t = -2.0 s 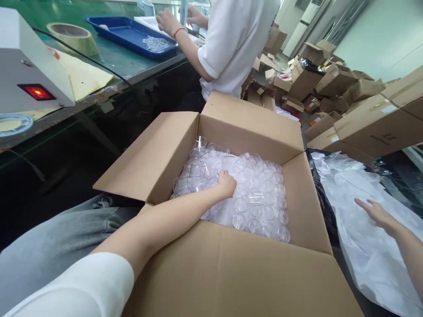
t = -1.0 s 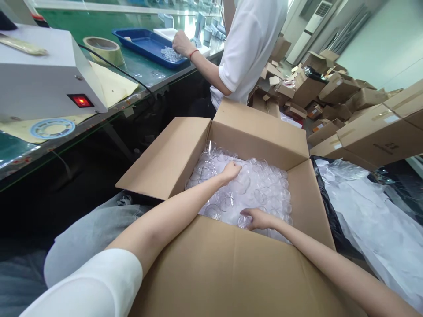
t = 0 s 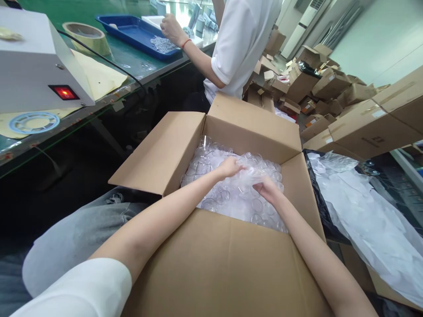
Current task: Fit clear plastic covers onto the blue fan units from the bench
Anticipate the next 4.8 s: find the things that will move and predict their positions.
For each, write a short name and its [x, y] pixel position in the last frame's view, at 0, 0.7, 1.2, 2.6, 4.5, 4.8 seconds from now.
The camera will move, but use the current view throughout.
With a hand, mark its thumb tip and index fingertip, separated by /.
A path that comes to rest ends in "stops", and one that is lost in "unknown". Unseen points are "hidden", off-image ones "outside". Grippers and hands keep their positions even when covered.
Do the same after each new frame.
thin white wrapping sheet: [245, 183] [234, 172] [240, 184] [234, 173] [235, 173] [235, 168]
left hand: [246, 169]/[244, 174] [227, 148]/[227, 149] [244, 172]/[238, 171] [227, 161]/[224, 160] [235, 150]/[233, 154] [233, 149]/[233, 149]
right hand: [247, 174]/[245, 172] [236, 189]/[237, 186] [235, 172]/[236, 171] [236, 156]/[237, 152] [245, 179]/[246, 175] [245, 167]/[246, 166]

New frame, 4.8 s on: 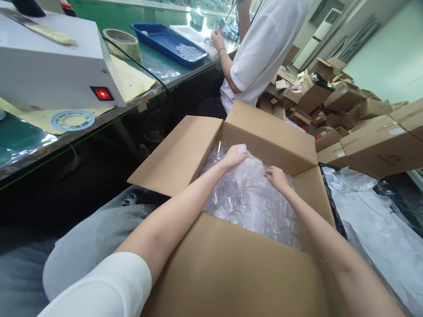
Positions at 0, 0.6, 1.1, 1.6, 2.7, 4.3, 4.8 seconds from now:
thin white wrapping sheet: [251, 175] [253, 171] [253, 167] [260, 180] [253, 178] [256, 171] [252, 169]
left hand: [252, 156]/[252, 155] [251, 157]/[248, 159] [254, 156]/[253, 158] [262, 173]/[270, 159] [245, 163]/[241, 161] [260, 145]/[262, 151] unknown
right hand: [259, 175]/[260, 174] [257, 173]/[258, 170] [265, 160]/[259, 163] [265, 166]/[264, 173] [263, 164]/[264, 163] [267, 197]/[269, 196] [271, 179]/[272, 181]

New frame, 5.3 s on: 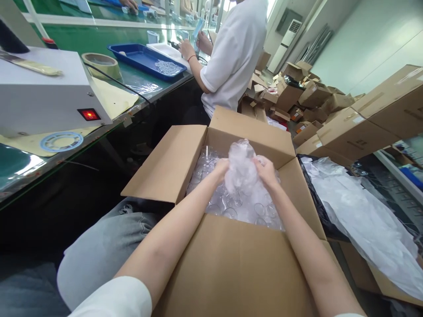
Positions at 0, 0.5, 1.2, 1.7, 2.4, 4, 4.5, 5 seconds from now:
thin white wrapping sheet: [243, 174] [243, 182] [240, 187] [247, 192] [241, 191] [253, 183] [247, 171] [250, 177]
left hand: [231, 150]/[229, 150] [248, 166]/[245, 167] [241, 173]/[244, 170] [252, 184]/[245, 183] [249, 185]/[249, 179] unknown
right hand: [252, 156]/[251, 161] [249, 162]/[245, 163] [246, 205]/[248, 202] [251, 184]/[250, 184] [248, 202]/[250, 203] [269, 165]/[267, 170] [267, 168]/[250, 171] [266, 169]/[264, 172]

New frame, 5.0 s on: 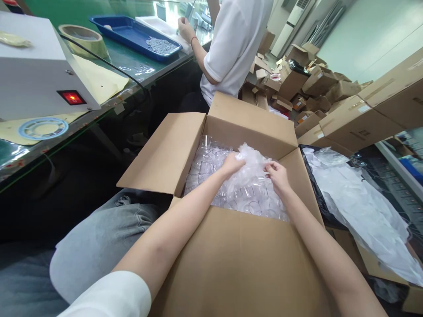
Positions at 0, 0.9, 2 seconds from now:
thin white wrapping sheet: [250, 168] [239, 163] [242, 170]
left hand: [246, 155]/[244, 158] [240, 149]/[239, 147] [240, 159]/[240, 158]
right hand: [267, 160]/[265, 162] [249, 173]/[249, 171] [257, 172]/[259, 169]

